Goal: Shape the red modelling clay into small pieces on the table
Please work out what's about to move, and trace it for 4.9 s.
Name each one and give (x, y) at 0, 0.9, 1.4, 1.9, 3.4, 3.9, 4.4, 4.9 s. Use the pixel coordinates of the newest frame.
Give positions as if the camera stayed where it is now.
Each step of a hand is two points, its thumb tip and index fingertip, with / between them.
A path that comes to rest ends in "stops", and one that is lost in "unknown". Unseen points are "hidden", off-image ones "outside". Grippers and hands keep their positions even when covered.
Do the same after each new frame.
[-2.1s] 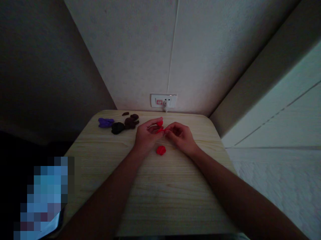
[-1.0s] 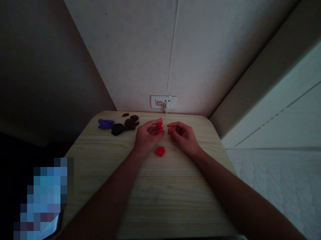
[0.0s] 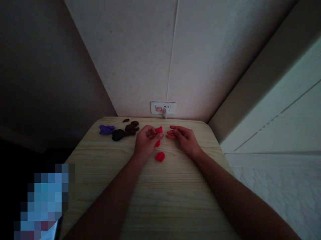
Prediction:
right hand: (172, 129)/(170, 128) (168, 134)/(171, 134) (168, 132)/(173, 136) (168, 132)/(171, 136) (165, 138)/(169, 135) (165, 138)/(169, 138) (165, 135)/(168, 139) (166, 135)/(165, 133)

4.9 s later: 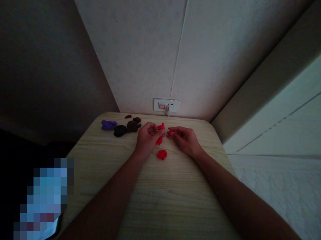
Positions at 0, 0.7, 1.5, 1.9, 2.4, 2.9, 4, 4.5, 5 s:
red clay figure: (160, 127) (165, 130) (166, 132) (166, 132) (166, 130) (165, 130) (166, 130) (166, 129) (164, 128)
left hand: (166, 130)/(157, 130) (169, 134)/(164, 128) (170, 136)/(167, 129) (169, 136)/(167, 130) (170, 135)/(166, 129) (169, 133)/(167, 126) (169, 132)/(168, 128) (170, 132)/(168, 127) (168, 131)/(164, 125)
right hand: (169, 133)/(167, 131) (172, 129)/(171, 127) (170, 133)/(170, 133) (170, 133)/(170, 133) (171, 131)/(171, 129) (171, 132)/(171, 131) (169, 132)/(170, 132) (170, 132)/(170, 132) (175, 128)/(173, 126)

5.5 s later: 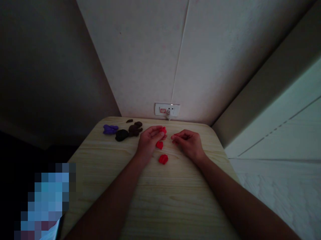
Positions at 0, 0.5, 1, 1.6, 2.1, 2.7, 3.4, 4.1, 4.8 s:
right hand: (171, 138)/(174, 138) (174, 134)/(170, 134) (171, 137)/(172, 136) (169, 140)/(171, 135) (170, 139)/(170, 136) (169, 139)/(174, 141) (173, 133)/(172, 139) (173, 133)/(175, 145) (171, 137)/(169, 136)

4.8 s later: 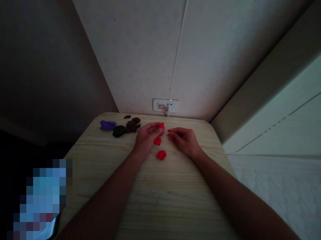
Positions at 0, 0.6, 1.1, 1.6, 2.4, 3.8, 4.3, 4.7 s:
right hand: (169, 133)/(167, 133) (166, 137)/(171, 138) (168, 133)/(168, 131) (167, 135)/(171, 135) (168, 133)/(170, 136) (173, 130)/(170, 127) (175, 126)/(172, 129) (173, 129)/(172, 128)

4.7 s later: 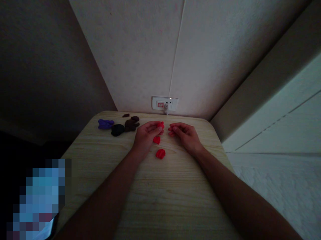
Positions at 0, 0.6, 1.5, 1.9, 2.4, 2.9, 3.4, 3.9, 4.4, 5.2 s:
red clay figure: (161, 125) (161, 125) (163, 127) (163, 127) (163, 127) (164, 127) (166, 130) stops
left hand: (164, 127)/(161, 123) (164, 127)/(161, 123) (166, 130)/(164, 124) (166, 129)/(164, 124) (166, 129)/(164, 124) (167, 130)/(165, 125) (170, 132)/(167, 128) (170, 134)/(166, 130) (169, 130)/(166, 126) (168, 130)/(166, 127)

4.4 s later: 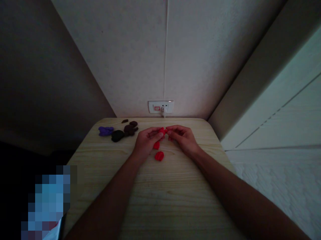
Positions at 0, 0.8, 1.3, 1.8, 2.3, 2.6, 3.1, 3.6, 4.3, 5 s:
red clay figure: (162, 131) (163, 132) (160, 131) (160, 130) (161, 131) (161, 130) (162, 132) (161, 131) (161, 132) (155, 134)
left hand: (165, 133)/(164, 129) (164, 133)/(164, 129) (163, 132)/(162, 129) (161, 131)/(162, 127) (164, 133)/(162, 128) (166, 133)/(163, 128) (166, 135)/(165, 128) (165, 132)/(165, 126) (165, 133)/(166, 127) (165, 134)/(162, 136)
right hand: (167, 132)/(166, 129) (166, 132)/(167, 132) (169, 129)/(168, 131) (171, 129)/(168, 127) (172, 131)/(168, 131) (166, 132)/(164, 132) (166, 132)/(165, 133) (165, 134)/(164, 131) (165, 134)/(164, 133) (165, 133)/(163, 135)

